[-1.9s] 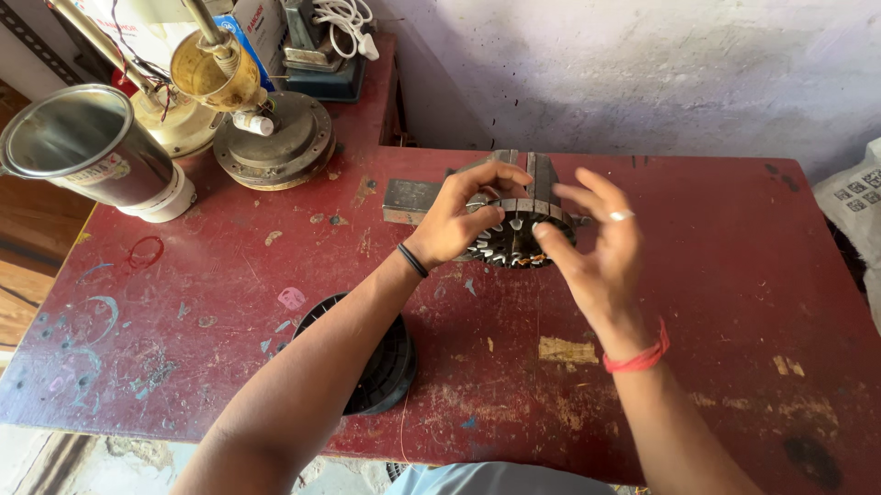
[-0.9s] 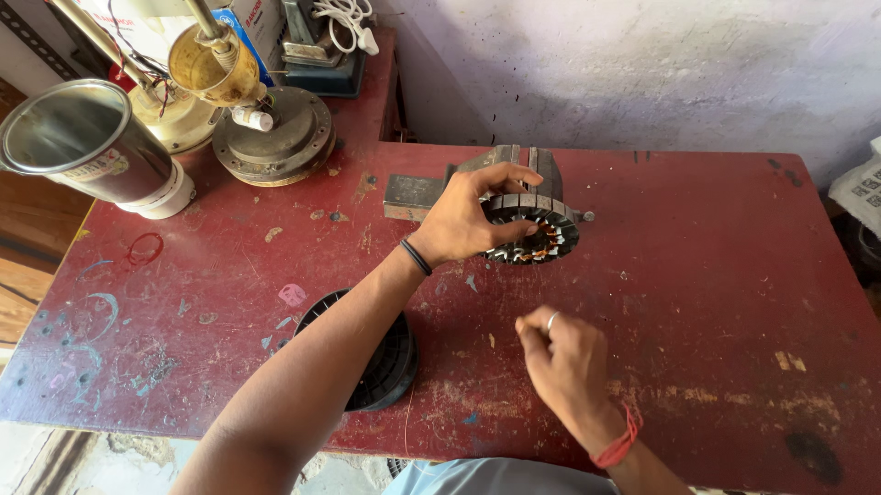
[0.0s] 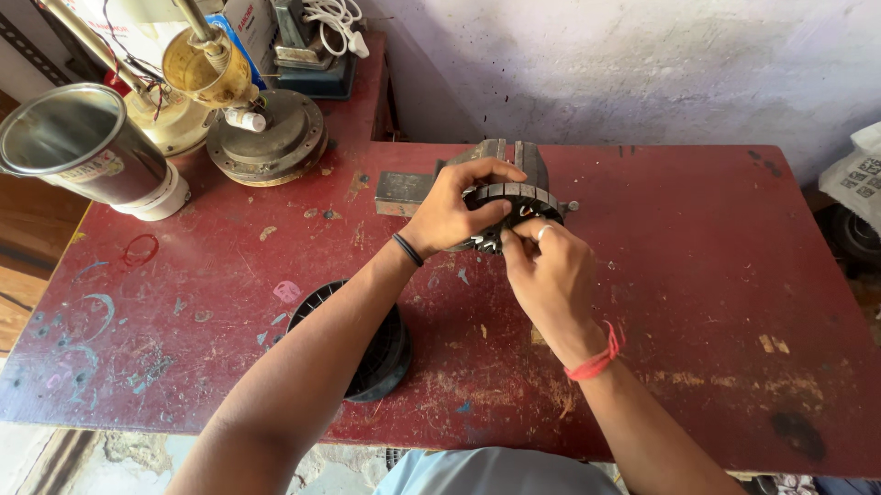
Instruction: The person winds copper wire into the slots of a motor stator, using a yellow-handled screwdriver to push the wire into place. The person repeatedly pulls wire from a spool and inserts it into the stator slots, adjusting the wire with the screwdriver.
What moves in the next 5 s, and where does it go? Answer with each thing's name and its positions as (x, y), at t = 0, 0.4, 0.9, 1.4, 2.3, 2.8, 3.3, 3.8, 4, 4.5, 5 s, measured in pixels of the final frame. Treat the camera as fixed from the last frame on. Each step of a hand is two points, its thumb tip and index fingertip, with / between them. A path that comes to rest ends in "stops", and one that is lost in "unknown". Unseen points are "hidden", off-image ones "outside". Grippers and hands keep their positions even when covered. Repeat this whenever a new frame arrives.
thin copper wire: (505, 234) (558, 254) (564, 187) (553, 164) (500, 207) (502, 213) (493, 242) (501, 266) (501, 280) (500, 284) (494, 231)
left hand: (504, 208)/(520, 180) (514, 225)/(528, 185) (515, 226)/(538, 170) (512, 225)/(541, 188) (472, 214)/(516, 175) (473, 206)/(500, 184) (475, 203)/(501, 187) (479, 205)/(501, 192) (490, 213)/(505, 191) (507, 223)/(507, 195) (504, 211)/(518, 179)
right hand: (508, 235)/(514, 241) (578, 264)/(576, 270) (579, 180)/(580, 187) (563, 153)/(565, 163) (506, 214)/(505, 211) (500, 223)/(500, 220) (493, 249)/(491, 244) (504, 275)/(501, 275) (503, 292)/(501, 293) (505, 319)/(516, 297) (496, 237)/(506, 226)

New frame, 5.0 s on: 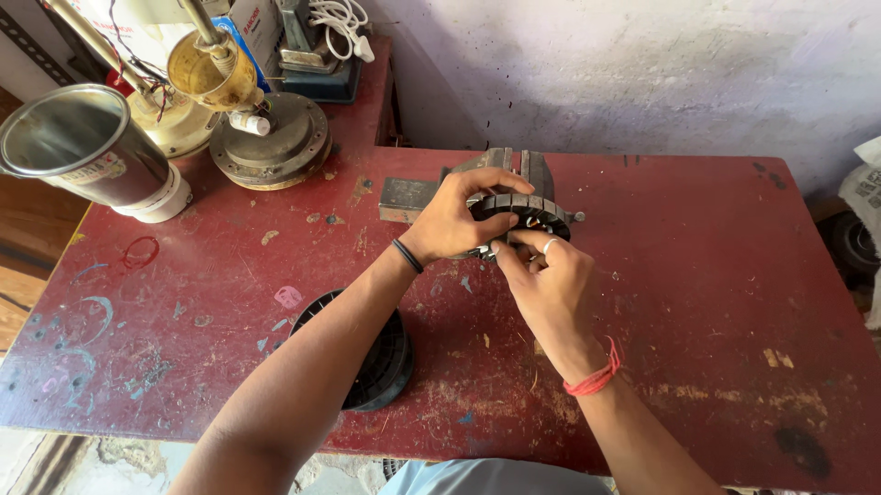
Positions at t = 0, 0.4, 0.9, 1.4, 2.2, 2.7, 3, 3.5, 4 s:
thin copper wire: (501, 242) (506, 305) (501, 279) (503, 318) (507, 247) (573, 276) (577, 219) (568, 181) (546, 203)
right hand: (502, 248)/(512, 237) (510, 318)/(506, 319) (500, 290)/(506, 281) (507, 343)/(504, 346) (509, 251)/(509, 256) (584, 291)/(580, 296) (593, 230)/(589, 231) (578, 177)/(577, 182) (556, 207)/(554, 203)

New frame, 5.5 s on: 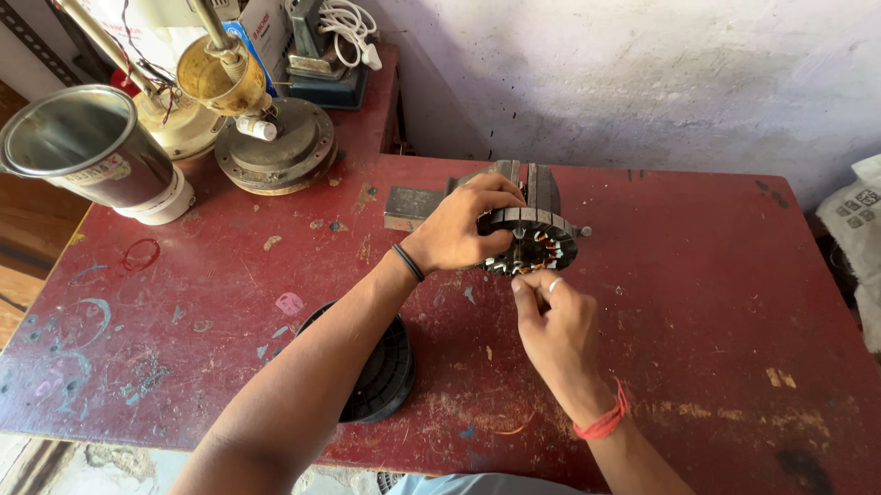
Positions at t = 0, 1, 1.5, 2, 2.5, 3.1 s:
thin copper wire: (520, 276) (505, 256) (518, 328) (520, 258) (547, 291) (588, 218)
left hand: (502, 240)/(519, 214) (520, 235)/(535, 198) (525, 244)/(536, 199) (514, 229)/(534, 197) (523, 244)/(539, 200) (533, 245)/(551, 195)
right hand: (519, 285)/(517, 289) (504, 262)/(515, 252) (523, 345)/(520, 348) (520, 269)/(527, 261) (557, 298)/(556, 300) (602, 225)/(598, 230)

